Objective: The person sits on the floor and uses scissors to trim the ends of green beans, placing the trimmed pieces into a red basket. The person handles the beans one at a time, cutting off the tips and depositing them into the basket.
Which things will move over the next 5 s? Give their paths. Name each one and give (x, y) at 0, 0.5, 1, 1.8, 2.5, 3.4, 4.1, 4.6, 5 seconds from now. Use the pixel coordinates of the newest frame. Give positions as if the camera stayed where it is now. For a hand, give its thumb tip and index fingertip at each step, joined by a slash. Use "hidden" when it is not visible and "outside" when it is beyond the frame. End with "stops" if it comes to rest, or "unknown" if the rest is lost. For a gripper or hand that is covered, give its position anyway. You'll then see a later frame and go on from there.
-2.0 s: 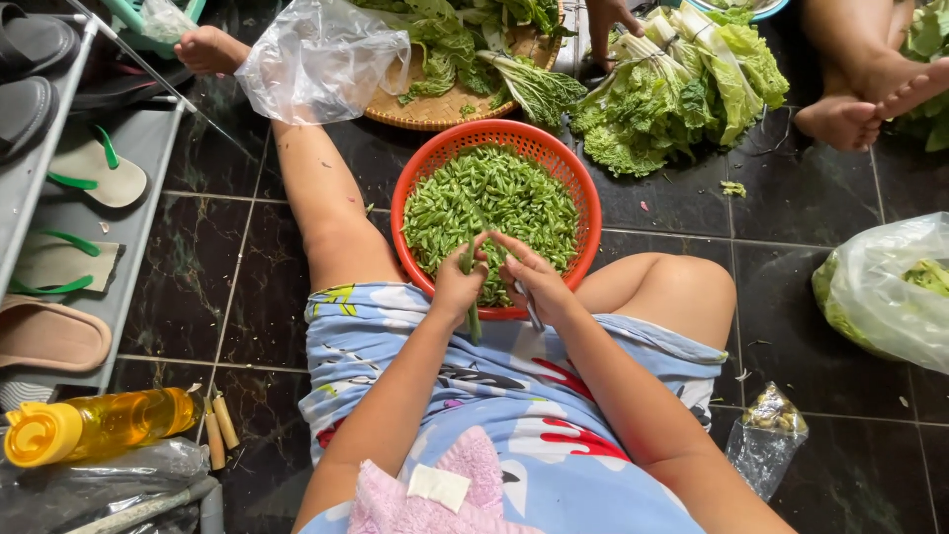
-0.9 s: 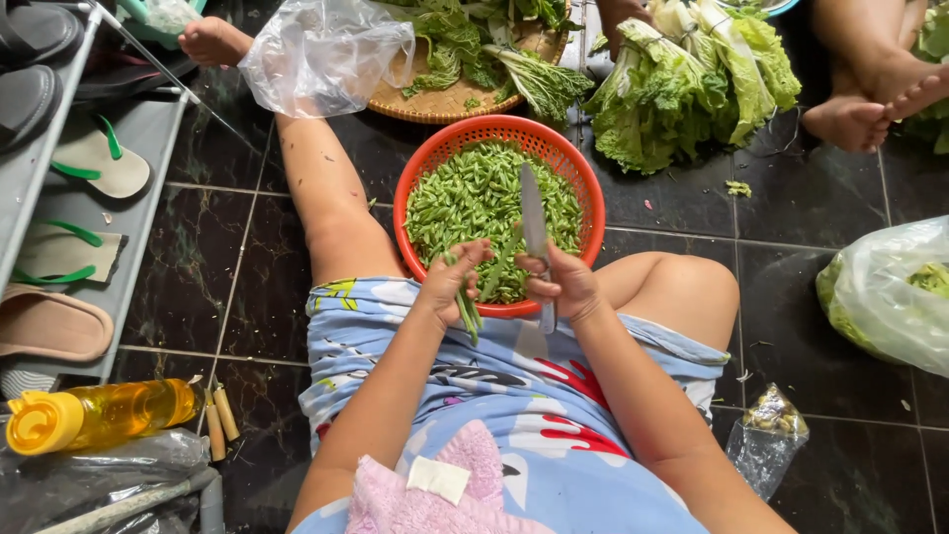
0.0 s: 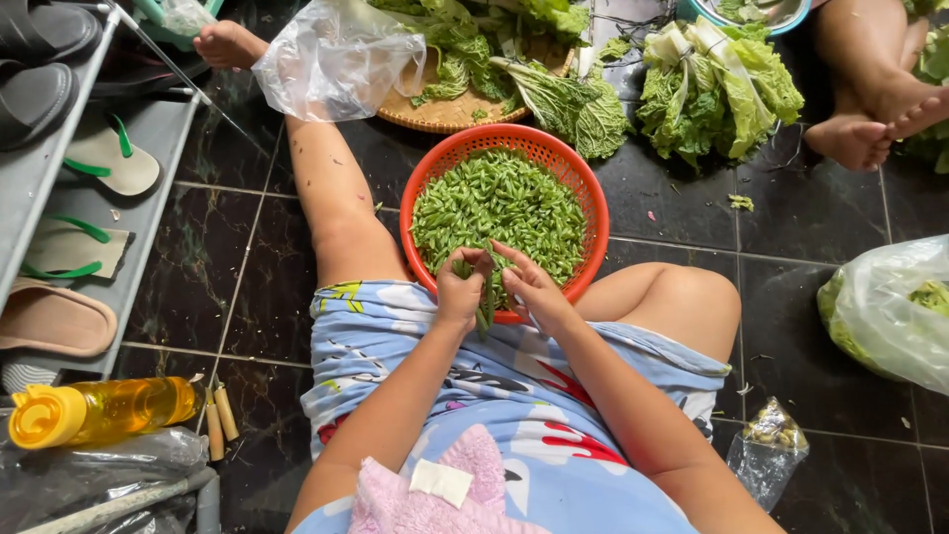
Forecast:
small steel kitchen knife: (501, 270) (509, 278) (526, 275) (512, 280) (507, 276) (509, 278) (517, 277) (503, 271) (508, 275)
left hand: (491, 251)/(485, 254) (497, 260)/(490, 261) (502, 260)/(498, 256) (499, 258)/(491, 259) (492, 250)/(485, 258) (491, 255)/(483, 255) (509, 261)/(498, 259) (492, 249)/(485, 251) (501, 256)/(490, 253)
right hand: (503, 271)/(495, 241) (502, 268)/(496, 250) (522, 251)/(519, 244) (508, 265)/(501, 253) (500, 271)/(492, 250) (499, 271)/(492, 244) (511, 259)/(507, 250) (500, 268)/(494, 244) (502, 264)/(499, 252)

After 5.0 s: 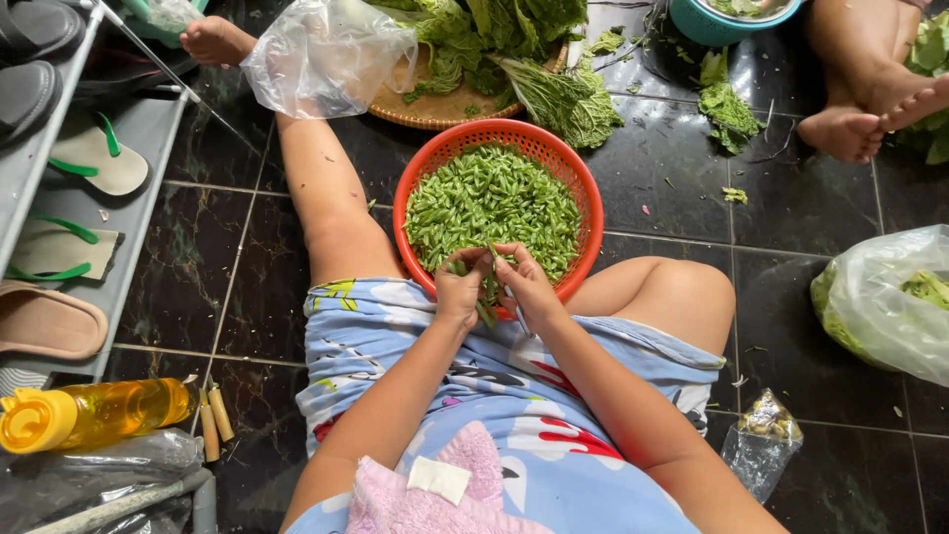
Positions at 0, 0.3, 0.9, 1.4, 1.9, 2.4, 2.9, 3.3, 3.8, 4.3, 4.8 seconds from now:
small steel kitchen knife: (503, 271) (498, 265) (499, 268) (514, 270) (502, 270) (509, 274) (500, 265) (505, 279) (504, 272) (511, 273) (522, 265)
right hand: (496, 260)/(493, 248) (501, 263)/(489, 242) (495, 266)/(489, 238) (509, 251)/(504, 239) (497, 267)/(488, 241) (502, 258)/(498, 250) (504, 263)/(493, 244) (497, 269)/(494, 230) (496, 268)/(489, 238) (506, 261)/(501, 248) (519, 244)/(513, 230)

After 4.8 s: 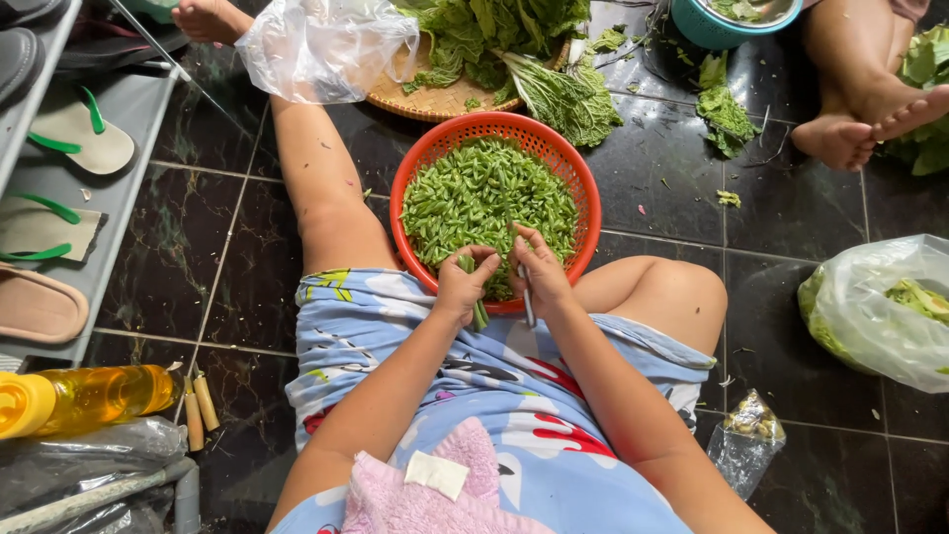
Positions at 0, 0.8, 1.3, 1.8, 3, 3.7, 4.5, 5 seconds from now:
small steel kitchen knife: (520, 260) (502, 272) (500, 274) (501, 270) (499, 268) (513, 268) (499, 267) (498, 266)
left hand: (501, 253)/(494, 249) (494, 247)/(485, 247) (484, 240)/(475, 240) (487, 240)/(477, 238) (488, 240)/(481, 242) (493, 246)/(485, 245) (493, 247)/(483, 245) (488, 240)/(479, 239)
right hand: (518, 239)/(512, 224) (497, 255)/(493, 243) (495, 260)/(489, 237) (496, 260)/(489, 232) (494, 261)/(487, 233) (508, 246)/(503, 240) (495, 258)/(488, 240) (500, 258)/(490, 234)

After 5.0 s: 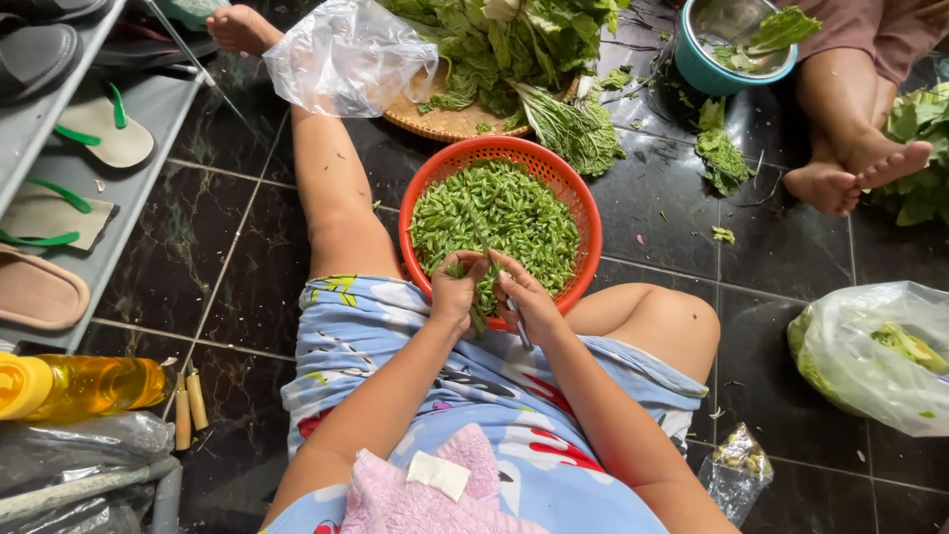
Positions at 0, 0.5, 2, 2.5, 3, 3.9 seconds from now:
small steel kitchen knife: (500, 282) (500, 282) (542, 263) (526, 263) (514, 283) (503, 273)
handful of whole green beans: (470, 300) (469, 300) (435, 276) (472, 302) (480, 302) (485, 297)
left hand: (491, 257)/(482, 255) (494, 255)/(484, 254) (434, 225)/(435, 226) (501, 267)/(496, 262) (502, 267)/(495, 267) (502, 277)/(499, 270)
right hand: (502, 274)/(493, 250) (500, 276)/(491, 251) (526, 278)/(520, 265) (533, 255)/(514, 240) (512, 274)/(506, 242) (505, 274)/(501, 256)

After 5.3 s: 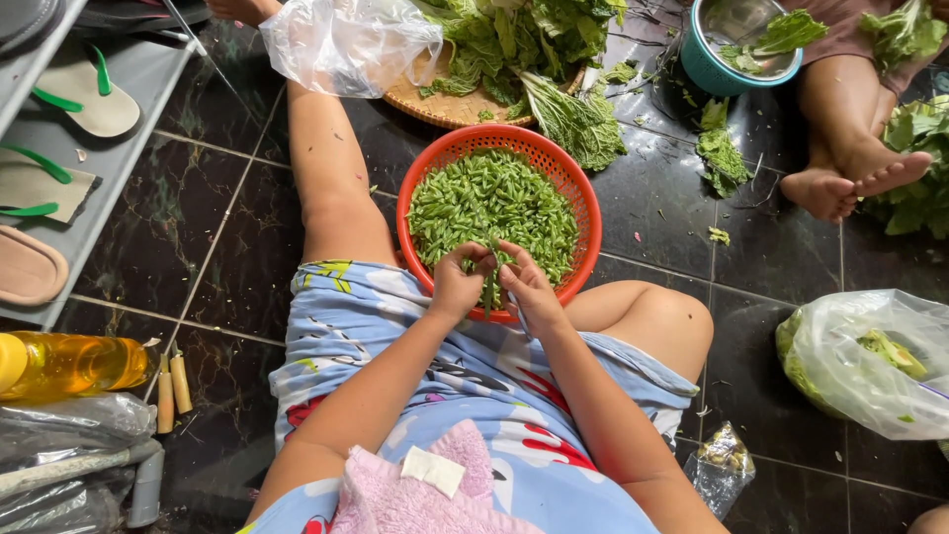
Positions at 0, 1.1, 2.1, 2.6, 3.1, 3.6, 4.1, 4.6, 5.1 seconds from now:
small steel kitchen knife: (504, 274) (489, 270) (493, 271) (492, 269) (501, 255) (501, 271) (498, 274) (507, 266) (500, 271)
left hand: (497, 258)/(489, 253) (483, 244)/(484, 242) (483, 252)/(484, 243) (483, 256)/(484, 253) (499, 259)/(499, 249) (486, 246)/(478, 240) stops

